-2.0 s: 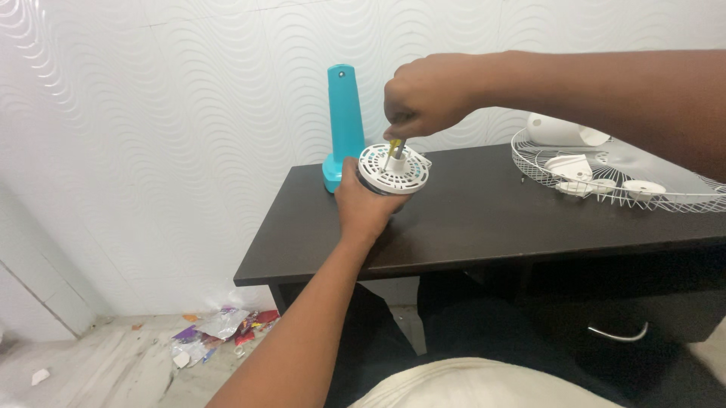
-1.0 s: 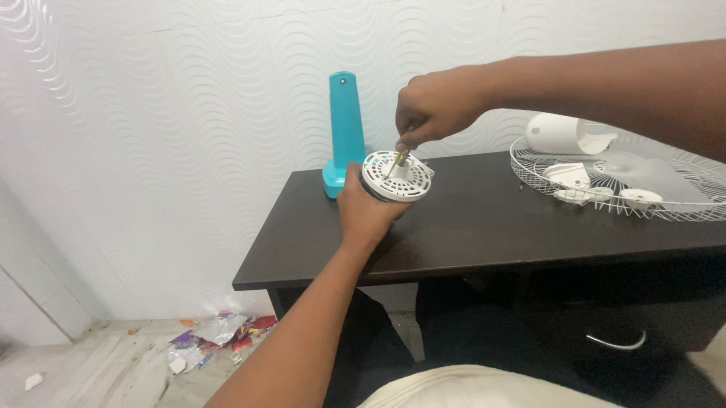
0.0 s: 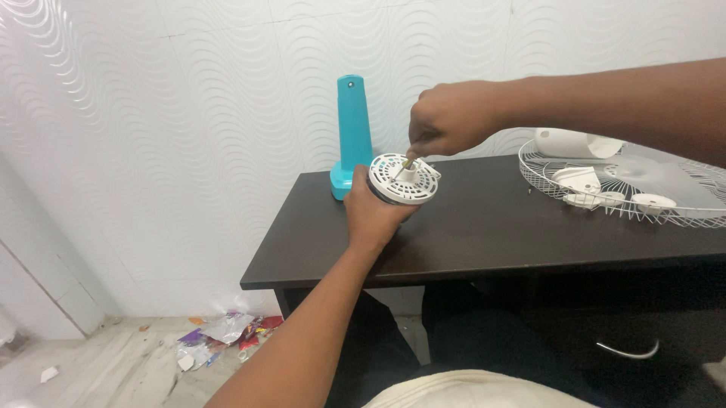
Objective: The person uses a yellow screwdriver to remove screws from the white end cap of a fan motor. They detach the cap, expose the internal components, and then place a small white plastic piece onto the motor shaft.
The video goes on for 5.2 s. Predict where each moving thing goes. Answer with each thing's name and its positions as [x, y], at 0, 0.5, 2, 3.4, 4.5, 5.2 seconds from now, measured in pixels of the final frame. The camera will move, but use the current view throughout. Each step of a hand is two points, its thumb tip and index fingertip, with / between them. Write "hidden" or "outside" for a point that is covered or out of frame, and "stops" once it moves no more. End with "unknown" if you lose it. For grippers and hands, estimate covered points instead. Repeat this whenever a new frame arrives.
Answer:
fan motor with white end cap: [404, 182] [402, 180] [404, 183] [395, 186] [411, 196] [405, 192]
yellow screwdriver: [408, 162] [479, 179] [518, 225] stops
small metal screw: [530, 190] hidden hidden [412, 194] [423, 198] [422, 198]
left hand: [426, 196]/[384, 179] [425, 193]/[381, 171] [412, 193]/[392, 168] [424, 205]/[384, 171] [424, 208]/[402, 181] [419, 205]/[390, 182]
right hand: [417, 155]/[440, 151] [486, 186]/[490, 186] [502, 204]/[505, 196] [425, 201]/[429, 197] [428, 199]/[426, 190] [427, 200]/[421, 190]

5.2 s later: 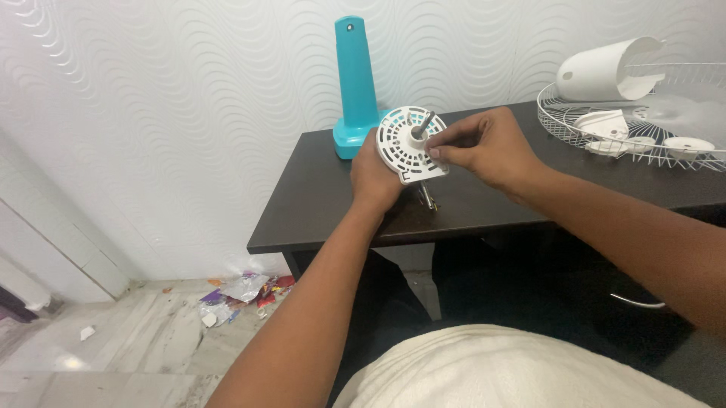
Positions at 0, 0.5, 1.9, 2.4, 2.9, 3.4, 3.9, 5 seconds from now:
yellow screwdriver: [531, 173] [531, 173] [531, 173] [469, 115] [433, 113] [423, 121] [427, 119] [432, 123]
right hand: [432, 155]/[426, 143] [429, 152]/[428, 144] [490, 151]/[491, 140] [473, 131]/[465, 119] [439, 129]/[431, 122] [433, 124]/[430, 117] [438, 129]/[452, 110] [445, 127]/[463, 111]

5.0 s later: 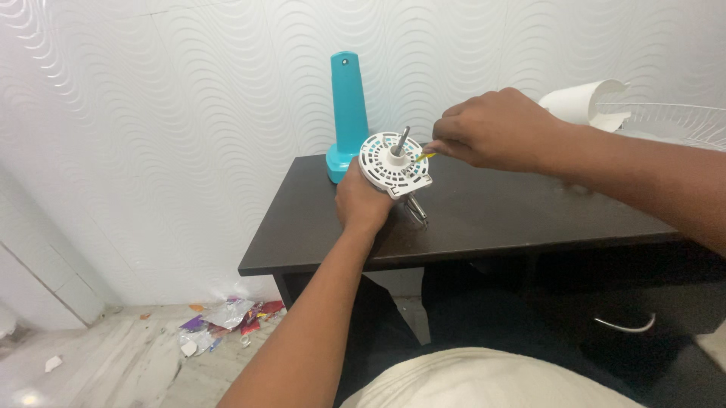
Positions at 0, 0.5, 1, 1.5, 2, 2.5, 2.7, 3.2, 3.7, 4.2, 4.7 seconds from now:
right hand: [438, 156]/[455, 142] [436, 156]/[456, 139] [431, 161]/[460, 141] [444, 166]/[472, 148] [450, 166]/[470, 150] [442, 159]/[457, 146] [452, 163]/[453, 142] [439, 161]/[438, 141] [435, 147]/[458, 140] [426, 158]/[441, 140] [432, 154]/[437, 140]

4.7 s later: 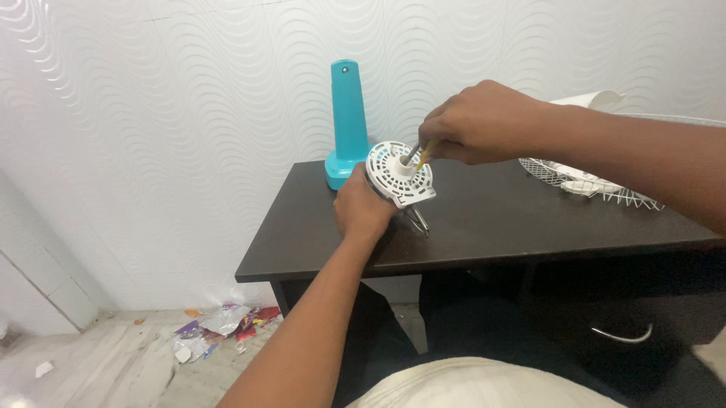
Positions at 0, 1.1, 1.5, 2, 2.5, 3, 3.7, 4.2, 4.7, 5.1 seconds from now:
fan motor with white end cap: [398, 175] [408, 179] [409, 180] [408, 181] [409, 179] [409, 180] [412, 180] [412, 181] [423, 176] [431, 187]
yellow screwdriver: [427, 153] [444, 175] [457, 171] [448, 179] [454, 177] [444, 180] [463, 174] [447, 184] [478, 183] [511, 199]
left hand: [410, 199]/[375, 173] [417, 196]/[383, 172] [415, 196]/[385, 171] [417, 196]/[385, 172] [416, 196]/[385, 173] [417, 198]/[385, 175] [421, 196]/[389, 174] [423, 201]/[389, 176] [430, 204]/[399, 165] [434, 217]/[407, 164]
right hand: [433, 160]/[438, 147] [448, 184]/[448, 173] [446, 184]/[462, 172] [457, 190]/[481, 183] [455, 189]/[459, 176] [449, 179]/[464, 184] [456, 189]/[464, 178] [452, 191]/[463, 187] [487, 183]/[488, 200] [513, 207]/[517, 195]

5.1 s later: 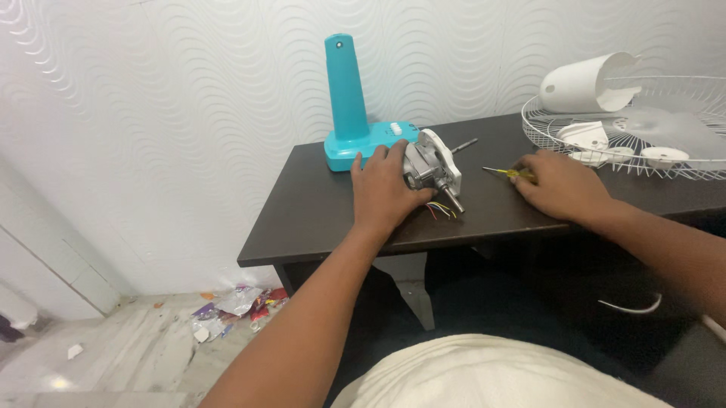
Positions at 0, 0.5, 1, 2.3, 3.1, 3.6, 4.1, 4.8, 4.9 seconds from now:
fan motor with white end cap: [429, 164] [452, 150] [453, 148] [453, 133] [452, 119] [444, 137] [443, 151] [445, 145] [446, 144]
left hand: [433, 195]/[403, 142] [456, 180]/[434, 127] [460, 177]/[430, 128] [422, 140]/[414, 121] [415, 122]/[387, 104] [403, 122]/[409, 143] [400, 135]/[413, 153] [445, 172]/[402, 170] [457, 170]/[409, 169]
right hand: [516, 182]/[520, 168] [512, 182]/[524, 166] [514, 184]/[524, 167] [458, 166]/[487, 116] [461, 142]/[477, 107] [452, 145]/[458, 112] [459, 144]/[450, 123] [456, 129]/[453, 111] [455, 124]/[460, 100]

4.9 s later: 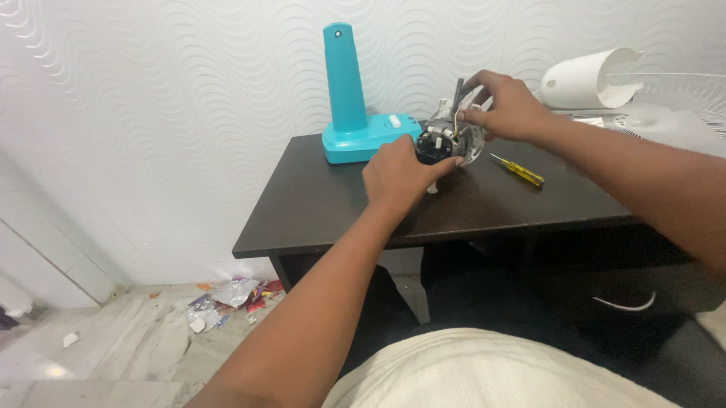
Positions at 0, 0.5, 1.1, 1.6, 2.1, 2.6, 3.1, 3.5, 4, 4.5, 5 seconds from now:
fan motor with white end cap: [451, 136] [449, 140] [443, 151] [457, 143] [461, 140] [451, 136] [453, 137] [437, 141] [413, 139] stops
small round white plastic piece: [626, 149] [626, 149] [626, 149] [626, 149] [626, 149] [626, 149] [627, 135] [570, 106] [478, 172] [485, 165] [473, 165]
left hand: [462, 163]/[414, 161] [491, 174]/[454, 169] [469, 217]/[466, 199] [446, 178]/[422, 116] [464, 173]/[445, 99] [461, 140]/[421, 117] [463, 139]/[425, 121] [449, 143]/[416, 123] [425, 147]/[391, 128] [432, 159]/[381, 117] [431, 162]/[382, 117]
right hand: [461, 116]/[467, 92] [444, 128]/[466, 117] [471, 178]/[456, 132] [487, 158]/[475, 125] [539, 114]/[537, 102] [632, 153]/[624, 139] [630, 131]/[636, 131] [580, 97]/[574, 103] [481, 181]/[480, 167] [481, 174]/[478, 146] [479, 176]/[478, 155]

